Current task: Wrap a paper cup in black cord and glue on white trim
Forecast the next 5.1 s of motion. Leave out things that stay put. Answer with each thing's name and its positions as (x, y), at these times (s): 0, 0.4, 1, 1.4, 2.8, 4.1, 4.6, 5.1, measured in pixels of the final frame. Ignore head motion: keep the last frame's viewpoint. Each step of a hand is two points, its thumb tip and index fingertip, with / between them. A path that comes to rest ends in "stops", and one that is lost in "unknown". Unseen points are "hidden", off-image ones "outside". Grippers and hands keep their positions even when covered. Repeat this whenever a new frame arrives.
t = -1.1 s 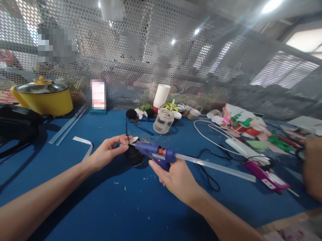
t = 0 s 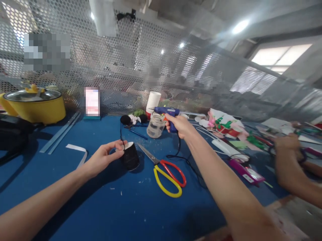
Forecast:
blue hot glue gun: (169, 113) (164, 119) stops
paper cup wrapped in black cord: (130, 157) (129, 157) (130, 160) (130, 157) (129, 159) (129, 166) stops
black cord strand: (121, 134) (121, 134) (120, 133) (135, 135) (130, 138) (130, 141) stops
left hand: (125, 150)/(122, 153) (125, 151)/(122, 154) (127, 155)/(123, 158) (125, 153)/(122, 156) (123, 152)/(120, 155) (130, 157)/(125, 159) stops
right hand: (163, 116)/(165, 121) (163, 113)/(167, 122) (121, 140)/(124, 146) (138, 142)/(141, 146) (135, 143)/(137, 146) (134, 150)/(136, 154) stops

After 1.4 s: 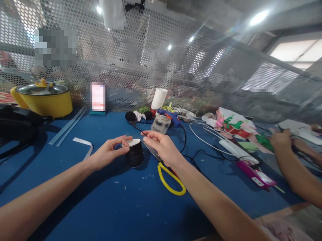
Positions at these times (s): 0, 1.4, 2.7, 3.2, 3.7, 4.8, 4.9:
blue hot glue gun: (170, 116) (170, 116) (170, 116) (170, 116) (170, 116) (170, 114) (172, 109)
paper cup wrapped in black cord: (134, 153) (134, 154) (134, 161) (134, 162) (134, 162) (135, 155) (135, 155)
black cord strand: (140, 131) (135, 134) (135, 137) (135, 137) (134, 137) (128, 130) (128, 130)
left hand: (130, 148)/(127, 151) (128, 147)/(125, 150) (135, 153)/(130, 154) (134, 153)/(130, 153) (135, 151)/(130, 155) (132, 150)/(128, 152) (132, 150)/(129, 152)
right hand: (144, 138)/(146, 142) (140, 139)/(142, 141) (139, 146)/(141, 150) (140, 147)/(141, 150) (140, 147)/(139, 150) (167, 116)/(171, 120) (169, 115)/(171, 118)

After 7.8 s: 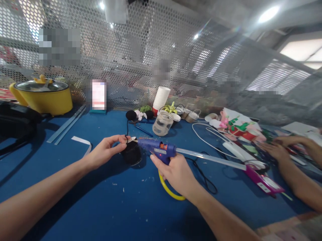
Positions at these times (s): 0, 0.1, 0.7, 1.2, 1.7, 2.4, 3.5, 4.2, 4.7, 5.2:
blue hot glue gun: (159, 148) (160, 147) (161, 147) (159, 149) (155, 153) (160, 146) (160, 144) (160, 145) (159, 145) (163, 141)
right hand: (152, 155)/(155, 163) (153, 154)/(157, 163) (153, 153)/(158, 164) (151, 156)/(153, 164) (147, 159)/(149, 165) (152, 153)/(158, 165) (152, 152)/(156, 164) (151, 152)/(155, 163) (151, 152)/(155, 163) (156, 147)/(157, 157)

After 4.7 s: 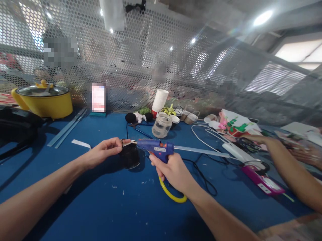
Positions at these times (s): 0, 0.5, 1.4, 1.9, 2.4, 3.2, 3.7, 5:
blue hot glue gun: (158, 147) (162, 143) (173, 119) (172, 117) (170, 118) stops
black cord strand: (127, 132) (127, 132) (127, 132) (127, 132) (127, 132) (139, 135) (138, 136) (134, 138)
left hand: (125, 147)/(120, 151) (124, 147)/(120, 151) (125, 147)/(120, 152) (125, 147)/(121, 152) (126, 149)/(121, 153) (128, 150)/(123, 155) (129, 150)/(123, 155) (132, 154)/(130, 154)
right hand: (151, 155)/(155, 166) (155, 149)/(157, 159) (171, 113)/(171, 121) (171, 116)/(170, 120) (140, 125)/(147, 137) (140, 143)/(144, 147) (140, 142)/(144, 144) (133, 146)/(135, 150)

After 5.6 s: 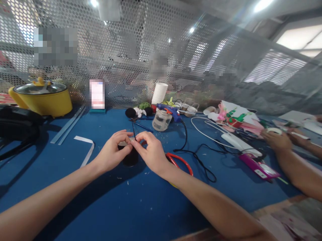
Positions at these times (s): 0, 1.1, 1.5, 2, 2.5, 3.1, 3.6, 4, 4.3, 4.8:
blue hot glue gun: (170, 110) (171, 112) (174, 99) (162, 142) (158, 145) (159, 143) (163, 137) stops
paper cup wrapped in black cord: (129, 154) (135, 152) (134, 152) (134, 150) stops
left hand: (133, 145)/(129, 149) (133, 143)/(127, 146) (132, 142)/(127, 145) (130, 142)/(126, 143) (130, 142)/(127, 144) (132, 141)/(127, 145) (131, 141)/(125, 145) (129, 141)/(124, 143) stops
right hand: (133, 141)/(136, 145) (167, 107)/(172, 110) (169, 107)/(171, 110) (154, 151)/(155, 154) (152, 153)/(152, 156) (153, 151)/(157, 158) (156, 145)/(160, 155) (154, 147)/(158, 156) (154, 146)/(158, 155) (157, 144)/(160, 155)

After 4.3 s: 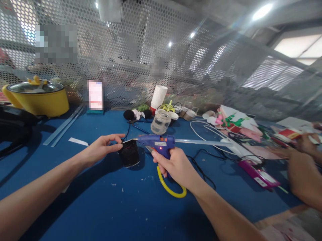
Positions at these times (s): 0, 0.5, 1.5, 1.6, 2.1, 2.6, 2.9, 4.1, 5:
blue hot glue gun: (159, 143) (160, 141) (157, 143) (158, 143) (158, 141) (158, 141) (157, 144) (170, 112) (169, 113)
paper cup wrapped in black cord: (129, 153) (129, 153) (129, 154) (129, 154) (129, 152) (129, 153) (129, 154) (129, 155) (131, 161)
left hand: (125, 145)/(120, 148) (125, 144)/(119, 147) (126, 144)/(119, 146) (125, 144)/(119, 146) (124, 143)/(118, 146) (125, 144)/(118, 146) (126, 145)/(119, 147) (125, 148)/(120, 150) (127, 154)/(125, 155)
right hand: (152, 151)/(156, 161) (154, 149)/(158, 161) (150, 153)/(154, 161) (151, 151)/(155, 161) (153, 150)/(156, 160) (152, 151)/(156, 161) (149, 153)/(152, 161) (166, 110)/(167, 115) (120, 137)/(128, 149)

